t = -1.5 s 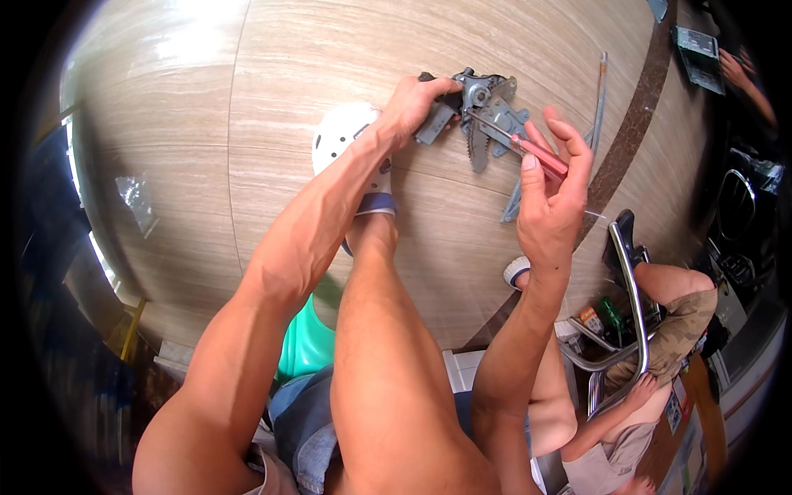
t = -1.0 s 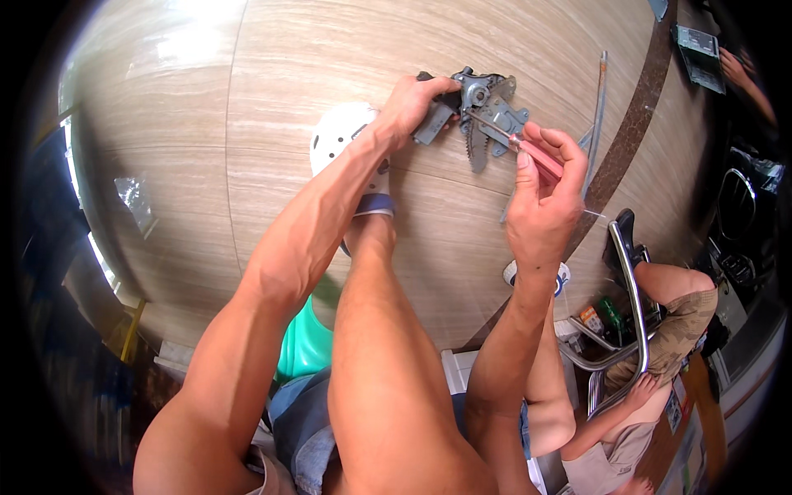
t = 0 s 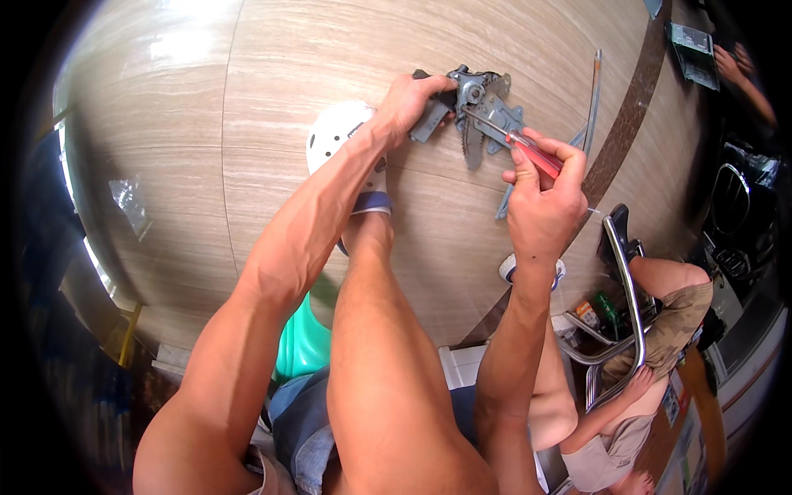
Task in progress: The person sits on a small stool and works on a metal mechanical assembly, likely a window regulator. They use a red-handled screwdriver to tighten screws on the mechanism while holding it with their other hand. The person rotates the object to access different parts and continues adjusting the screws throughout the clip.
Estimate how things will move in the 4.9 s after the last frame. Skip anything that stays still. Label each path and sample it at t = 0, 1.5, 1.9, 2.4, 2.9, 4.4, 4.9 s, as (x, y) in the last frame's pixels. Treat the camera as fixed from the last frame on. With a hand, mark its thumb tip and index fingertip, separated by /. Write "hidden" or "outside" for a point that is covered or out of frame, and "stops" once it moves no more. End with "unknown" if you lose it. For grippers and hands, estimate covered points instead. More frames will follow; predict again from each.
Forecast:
red-handled screwdriver: (514, 139) (542, 115) (540, 109) (537, 101) (543, 94) stops
left hand: (452, 81)/(453, 100) (457, 96)/(450, 101) stops
right hand: (517, 149)/(538, 143) (551, 121)/(569, 123) unknown

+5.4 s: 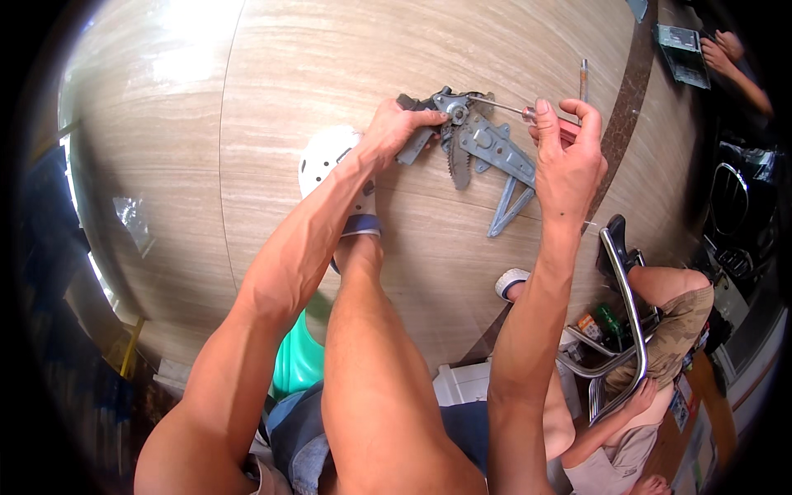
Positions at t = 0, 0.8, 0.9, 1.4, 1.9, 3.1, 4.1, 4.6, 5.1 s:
metal window regulator assembly: (480, 139) (476, 137) (487, 137) (467, 135) (467, 133) (464, 133) (467, 135) (549, 167) (631, 337)
red-handled screwdriver: (527, 115) (522, 113) (534, 113) (503, 100) (506, 104) (507, 112) (511, 122) (587, 206) (664, 349)
left hand: (444, 116)/(439, 123) (440, 115)/(435, 122) (449, 114)/(444, 123) (430, 116)/(428, 121) (433, 115)/(430, 120) (429, 115)/(426, 121) (434, 116)/(432, 118) (536, 133)/(522, 128) (683, 334)/(658, 317)
right hand: (542, 110)/(557, 101) (536, 111)/(552, 97) (546, 116)/(563, 97) (507, 100)/(522, 83) (519, 103)/(534, 99) (511, 112)/(525, 103) (519, 122)/(533, 121) (581, 224)/(594, 212) (660, 358)/(668, 343)

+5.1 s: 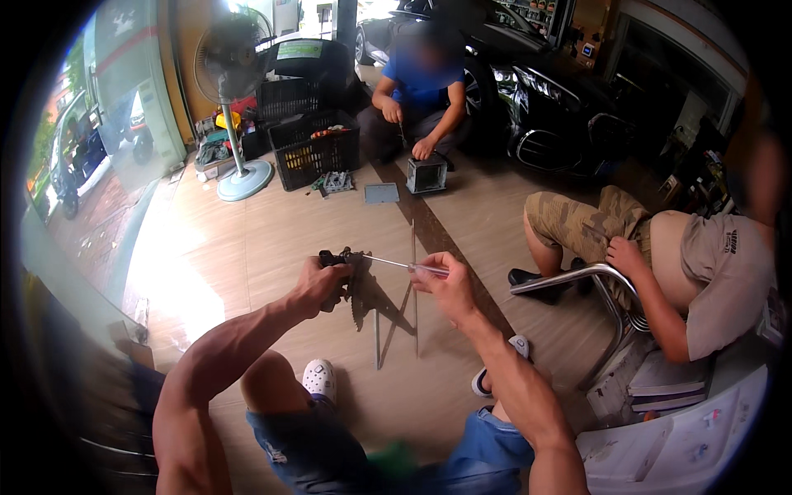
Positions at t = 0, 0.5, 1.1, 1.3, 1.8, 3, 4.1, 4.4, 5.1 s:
metal window regulator assembly: (368, 287) (367, 319) (362, 327) (364, 322) (368, 321) (358, 314) (359, 320) stops
red-handled screwdriver: (411, 267) (414, 289) (403, 298) (408, 295) (431, 287) (403, 292) (410, 292) (414, 294) (417, 297)
left hand: (350, 266)/(349, 276) (331, 306)/(334, 319) (332, 321)/(336, 318) (334, 317)/(338, 313) (344, 314)/(345, 319) (334, 306)/(337, 310) (342, 313)/(344, 310) stops
right hand: (418, 269)/(420, 264) (426, 282)/(435, 272) (415, 296)/(425, 292) (421, 293)/(431, 289) (443, 281)/(454, 272) (422, 288)/(430, 279) (428, 278)/(435, 265) (431, 275)/(437, 273) (432, 283)/(439, 278)

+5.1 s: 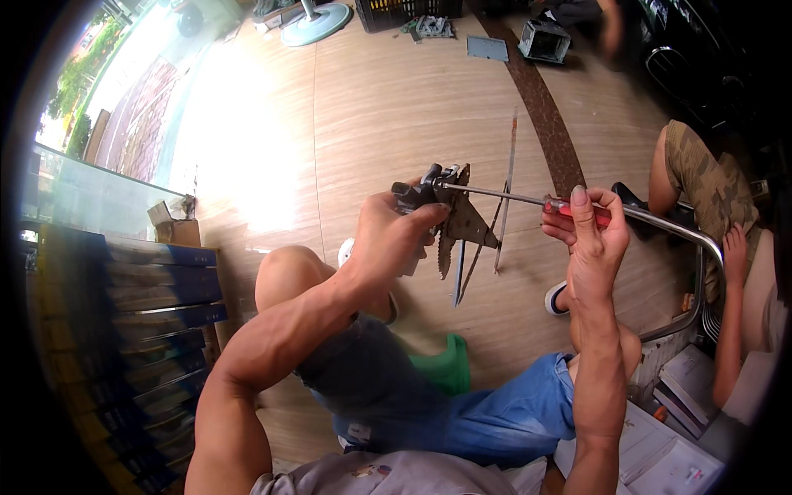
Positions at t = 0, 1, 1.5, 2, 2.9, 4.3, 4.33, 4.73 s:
left hand: (443, 207)/(443, 196) (442, 208)/(443, 212) (450, 215)/(446, 214) (455, 217)/(452, 212) (448, 209)/(439, 222) (448, 208)/(434, 233) (449, 208)/(435, 233) (449, 209)/(442, 219)
right hand: (574, 194)/(579, 187) (573, 200)/(576, 192) (585, 205)/(590, 195) (587, 202)/(593, 194) (590, 197)/(591, 185) (579, 200)/(585, 188) (582, 198)/(587, 186) (589, 197)/(592, 184)

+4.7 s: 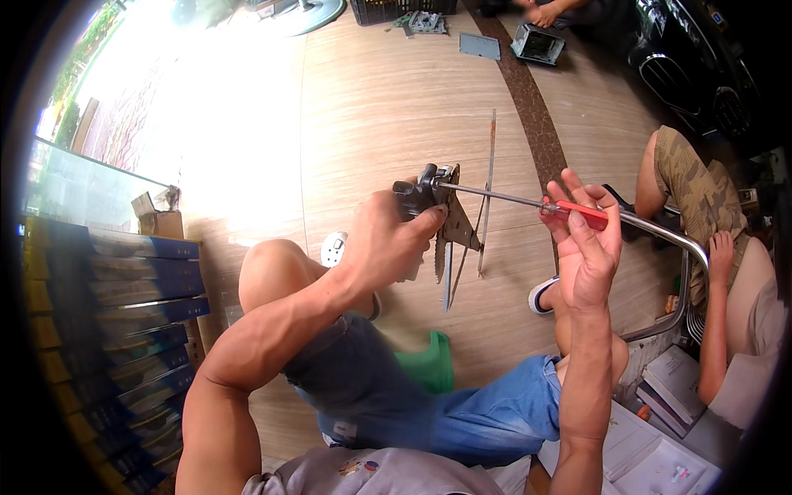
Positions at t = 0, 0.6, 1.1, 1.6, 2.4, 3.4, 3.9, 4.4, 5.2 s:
left hand: (438, 207)/(430, 217) (438, 208)/(430, 218) (445, 209)/(439, 211) (441, 204)/(430, 219) (441, 207)/(433, 213) (443, 208)/(437, 207) (442, 212)/(437, 202) (443, 219)/(441, 206) (446, 214)/(444, 205)
right hand: (580, 199)/(583, 187) (578, 200)/(579, 184) (590, 199)/(592, 180) (579, 202)/(582, 185) (574, 206)/(580, 191) (588, 202)/(588, 188) (583, 206)/(586, 186) (581, 212)/(591, 200) (584, 210)/(590, 212)

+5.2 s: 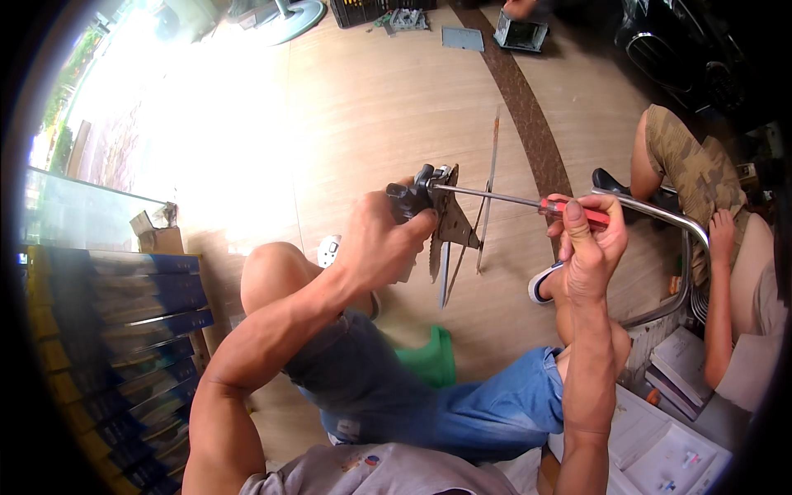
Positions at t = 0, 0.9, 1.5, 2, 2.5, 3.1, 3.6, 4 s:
metal window regulator assembly: (450, 220) (413, 192) (425, 213) (429, 250) (431, 269) (455, 185) (447, 175) (471, 185)
red-handled screwdriver: (543, 204) (605, 192) (583, 216) (587, 263) (596, 239) (593, 199) (572, 192) (559, 178)
left hand: (429, 212)/(428, 203) (379, 168)/(381, 169) (392, 189)/(387, 194) (400, 224)/(394, 222) (420, 237)/(414, 239) (419, 192)/(415, 176) (398, 191)/(392, 179) (431, 207)/(424, 162)
right hand: (571, 199)/(578, 200) (649, 180)/(644, 177) (627, 196)/(624, 185) (636, 247)/(635, 224) (641, 225)/(635, 210) (633, 187)/(629, 182) (622, 188)/(613, 181) (607, 178)/(603, 168)

